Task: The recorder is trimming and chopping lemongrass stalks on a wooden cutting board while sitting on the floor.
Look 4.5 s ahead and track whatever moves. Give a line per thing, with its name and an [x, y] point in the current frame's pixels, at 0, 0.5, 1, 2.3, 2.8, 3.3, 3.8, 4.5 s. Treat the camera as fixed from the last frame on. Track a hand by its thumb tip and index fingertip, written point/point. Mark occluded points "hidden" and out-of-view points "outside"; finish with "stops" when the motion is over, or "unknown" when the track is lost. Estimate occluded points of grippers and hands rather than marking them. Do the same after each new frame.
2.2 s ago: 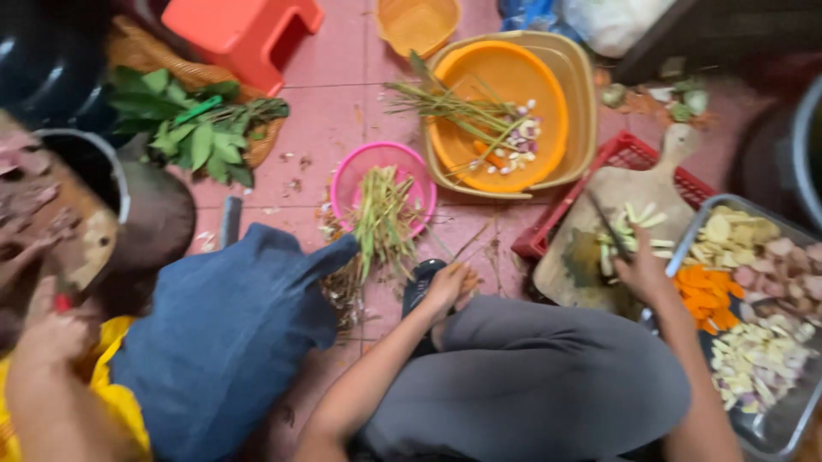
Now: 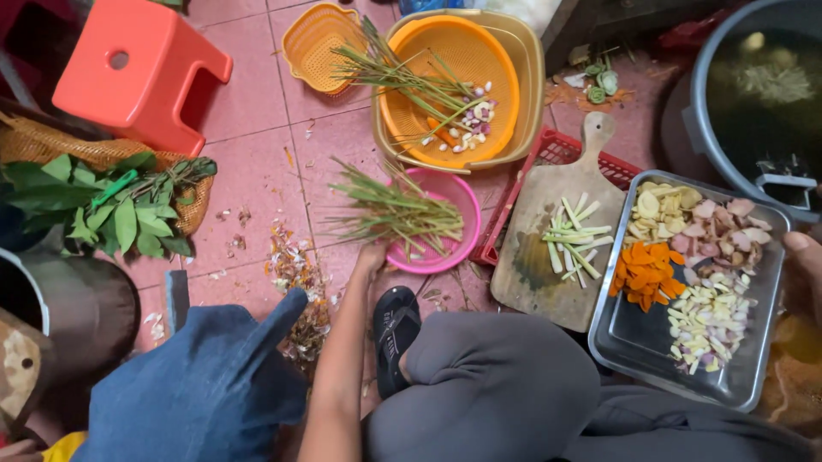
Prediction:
kitchen knife with yellow handle: hidden [793, 221] [802, 266] [535, 231] [512, 272] [537, 249] [536, 268] [528, 277]
lemongrass stalk: hidden hidden hidden [396, 239] [407, 218] [414, 241] [437, 242] [442, 244]
left hand: [393, 237]/[396, 245] [401, 222]/[395, 218] [435, 129]/[433, 134] [478, 255]/[483, 244] [452, 224]/[459, 213] [489, 240]/[484, 233] [514, 238]/[513, 234] [509, 240]/[506, 237]
right hand: [818, 244]/[790, 236] [756, 280]/[763, 276] [774, 305]/[815, 275] [502, 246]/[497, 245] [495, 285]/[495, 283] [533, 271]/[550, 258] [533, 304]/[552, 276] [532, 322]/[545, 279]

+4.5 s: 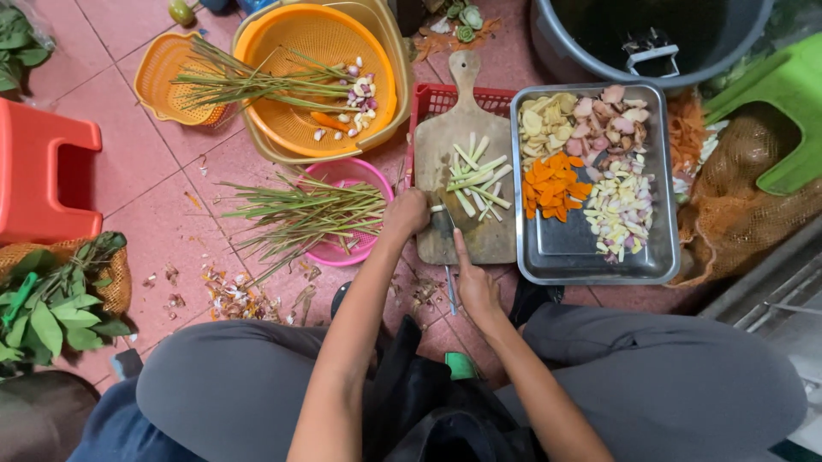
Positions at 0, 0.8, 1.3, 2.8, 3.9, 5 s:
kitchen knife with yellow handle: [448, 234] [450, 217] [445, 217] [469, 219] [443, 212] [685, 135]
lemongrass stalk: [362, 234] [370, 230] [361, 225] [358, 215] [388, 282] hidden
left hand: [422, 206]/[420, 204] [427, 196]/[428, 196] [429, 196]/[423, 196] [368, 199]/[374, 203] [438, 237]/[431, 240] [344, 139]/[341, 129]
right hand: [468, 273]/[462, 230] [463, 254]/[460, 215] [466, 262]/[457, 220] [479, 254]/[485, 226] [441, 231]/[453, 226] [677, 189]/[690, 159]

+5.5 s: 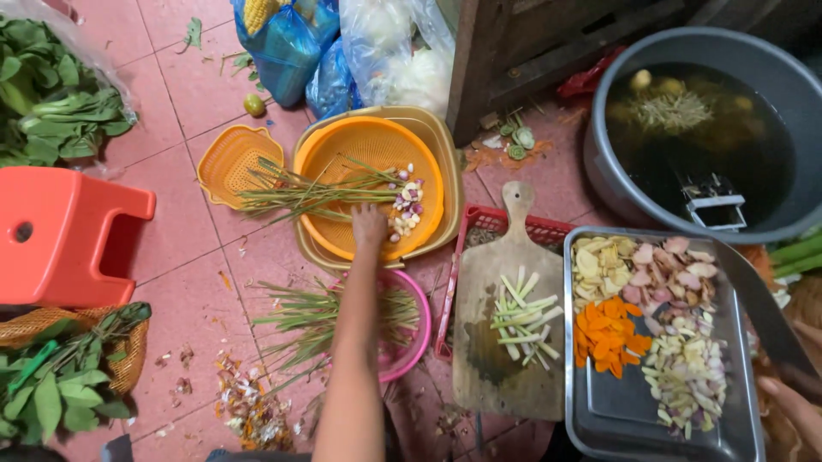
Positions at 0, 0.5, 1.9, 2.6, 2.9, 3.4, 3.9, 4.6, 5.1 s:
kitchen knife with yellow handle: [768, 321] [659, 292] [471, 371] [467, 398] [499, 373] [511, 376] [427, 359] [535, 350] hidden
lemongrass stalk: hidden [325, 184] [375, 408] [383, 396] [358, 359] [359, 356] [385, 366] hidden hidden
left hand: [383, 219]/[381, 216] [327, 170]/[326, 157] [456, 404]/[451, 398] [393, 364]/[395, 357] [323, 326]/[326, 312] [305, 310]/[307, 301] [343, 334]/[344, 327] [341, 261]/[339, 250] [366, 251]/[367, 243]
right hand: [759, 378]/[784, 328] [673, 337]/[700, 277] [464, 400]/[472, 384] [460, 418]/[472, 398] [479, 403]/[481, 386] [491, 401]/[492, 392] [414, 396]/[413, 392] [507, 370]/[501, 359] unknown

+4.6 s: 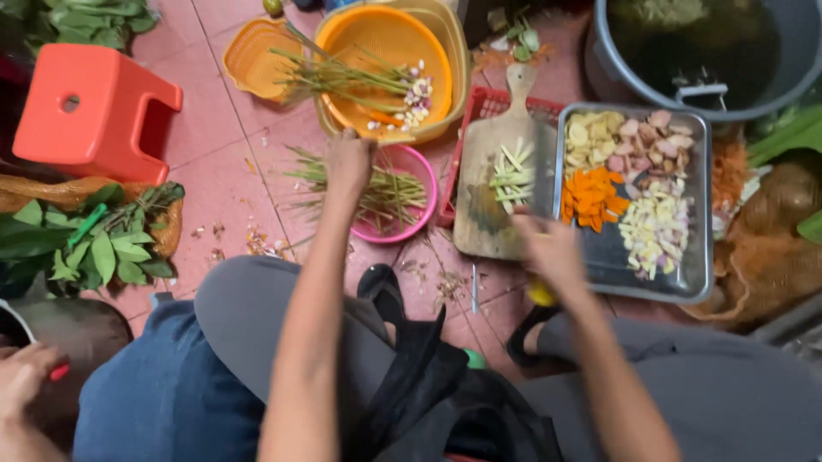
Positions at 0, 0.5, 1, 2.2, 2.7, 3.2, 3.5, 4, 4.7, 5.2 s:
kitchen knife with yellow handle: [543, 199] hidden hidden [491, 243] [485, 245] [477, 246] [476, 259] [514, 235] [518, 225] [485, 234]
lemongrass stalk: hidden hidden [346, 130] [395, 222] [394, 225] [388, 240] [386, 230] [393, 264] [424, 208] [422, 215]
left hand: [371, 143]/[370, 134] [389, 153]/[389, 146] [383, 134]/[382, 133] [442, 226]/[440, 228] [446, 227]/[444, 226] [439, 235]/[441, 228] [436, 232]/[436, 224] [439, 265]/[446, 258] [391, 175]/[401, 170] [392, 186]/[399, 185]

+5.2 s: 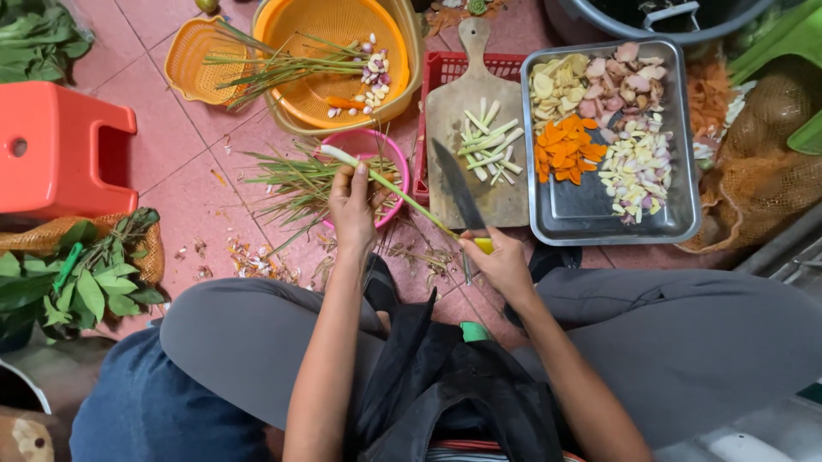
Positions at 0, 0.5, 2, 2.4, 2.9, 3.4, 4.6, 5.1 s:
kitchen knife with yellow handle: [462, 199] [459, 197] [451, 209] [488, 190] [417, 197] [428, 193] [496, 198] [469, 206]
lemongrass stalk: [397, 191] [399, 200] [417, 229] [371, 228] [360, 223] [376, 227] [398, 215] [411, 201]
left hand: [361, 167]/[368, 165] [367, 177]/[368, 180] [433, 228]/[429, 221] [393, 223]/[388, 219] [367, 220]/[360, 218] [386, 225]/[377, 222] [394, 217]/[393, 212] [426, 200]/[420, 202]
right hand: [463, 243]/[468, 235] [457, 237]/[467, 218] [451, 239]/[456, 224] [482, 229]/[495, 221] [436, 235]/[450, 195] [431, 230]/[445, 203] [492, 236]/[509, 201] [491, 254]/[482, 215]

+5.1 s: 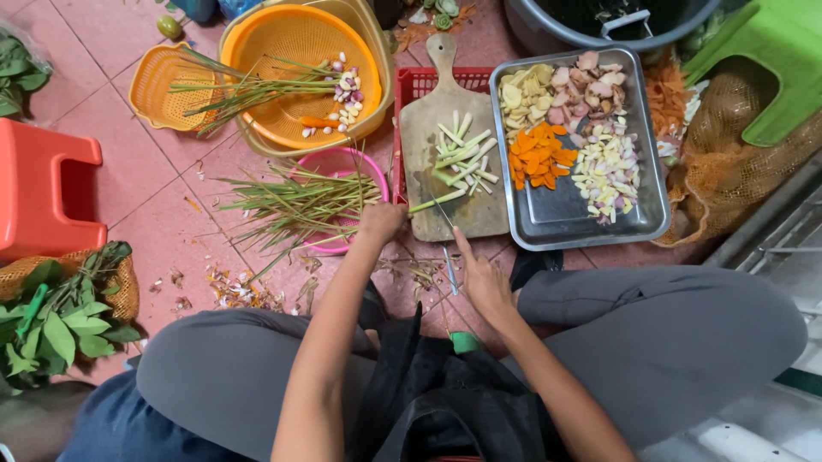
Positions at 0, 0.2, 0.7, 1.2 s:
lemongrass stalk: [389, 216] [395, 212] [387, 240] [401, 224]
left hand: [404, 215]/[398, 217] [413, 211]/[403, 212] [409, 235]/[404, 229] [418, 216]/[416, 213]

